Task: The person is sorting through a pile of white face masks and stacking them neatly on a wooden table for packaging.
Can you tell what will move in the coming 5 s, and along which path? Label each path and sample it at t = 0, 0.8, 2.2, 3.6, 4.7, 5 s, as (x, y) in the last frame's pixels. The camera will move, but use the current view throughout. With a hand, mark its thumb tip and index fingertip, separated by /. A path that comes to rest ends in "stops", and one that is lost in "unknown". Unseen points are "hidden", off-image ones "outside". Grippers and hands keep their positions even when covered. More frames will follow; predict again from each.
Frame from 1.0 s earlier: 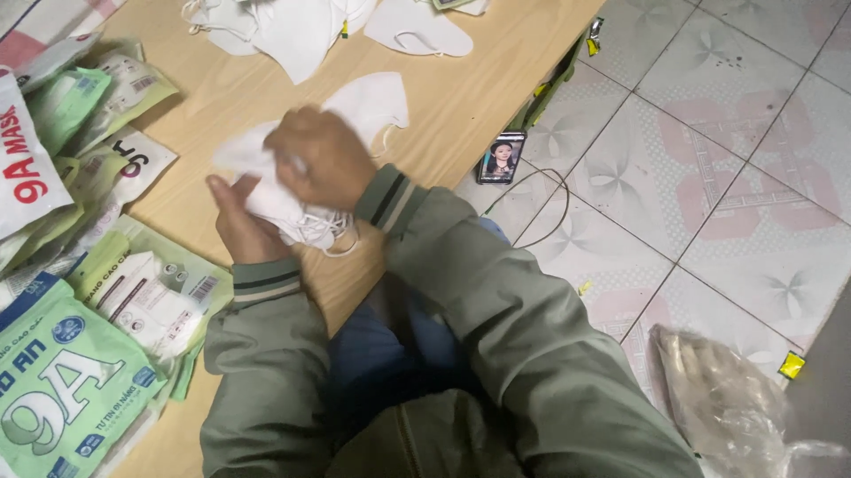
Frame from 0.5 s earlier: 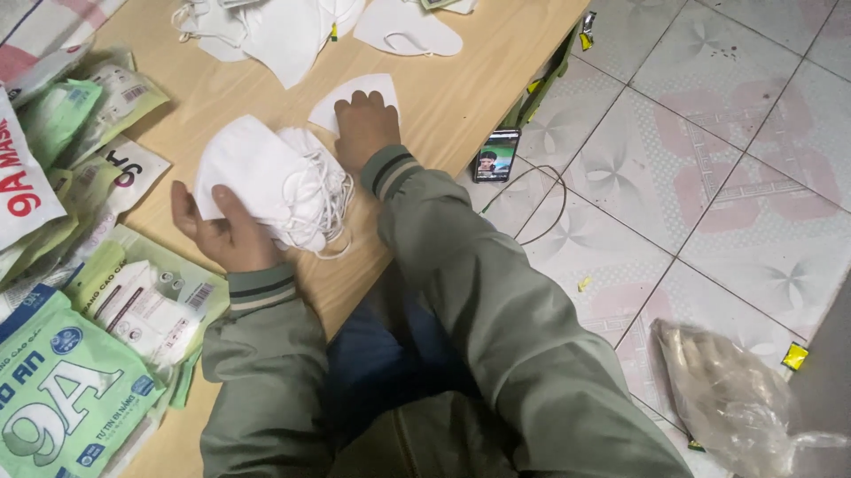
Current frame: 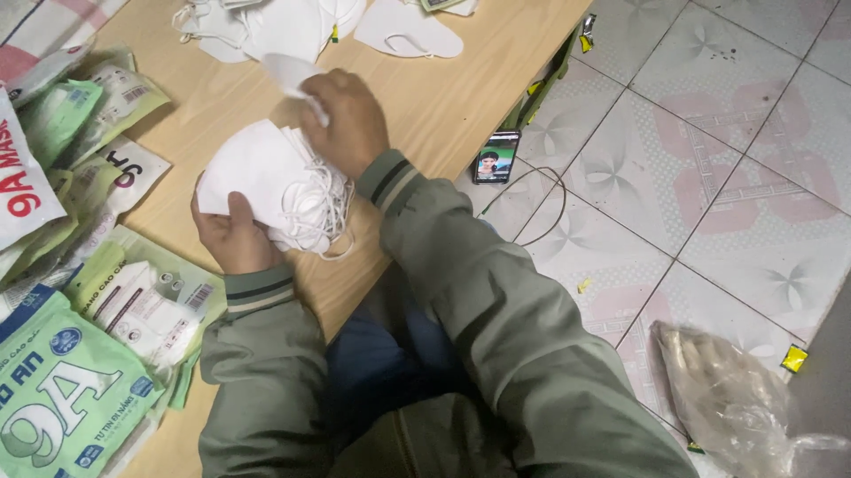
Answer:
thick stack of white masks: (277, 190) (298, 169) (254, 82) stops
white folded face mask: (295, 80) (137, 203) (234, 200) hidden hidden hidden
left hand: (234, 192)/(208, 174) (141, 220)/(141, 202) (207, 163)/(235, 161) (222, 191)/(206, 174) (234, 192)/(215, 175) (239, 191)/(235, 179)
right hand: (308, 110)/(302, 96) (277, 205)/(248, 189) (273, 156)/(271, 153) (310, 125)/(308, 110) (328, 129)/(322, 109) (345, 120)/(341, 111)

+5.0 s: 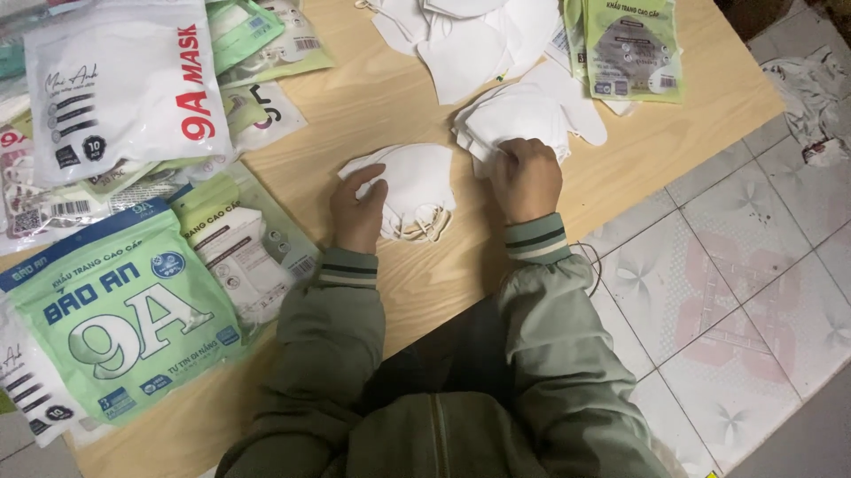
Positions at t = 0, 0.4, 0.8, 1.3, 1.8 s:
white folded face mask: (516, 125) (412, 180) (413, 183) hidden hidden
white folded face mask: hidden (522, 130) (519, 126) (433, 162) (409, 181)
left hand: (382, 180)/(380, 165) (388, 166)/(379, 163) (380, 181)/(373, 159) (381, 162)/(381, 163) (372, 173)/(367, 164)
right hand: (504, 160)/(504, 150) (405, 201)/(403, 193) (507, 162)/(512, 146) (428, 194)/(427, 179) (503, 169)/(505, 157)

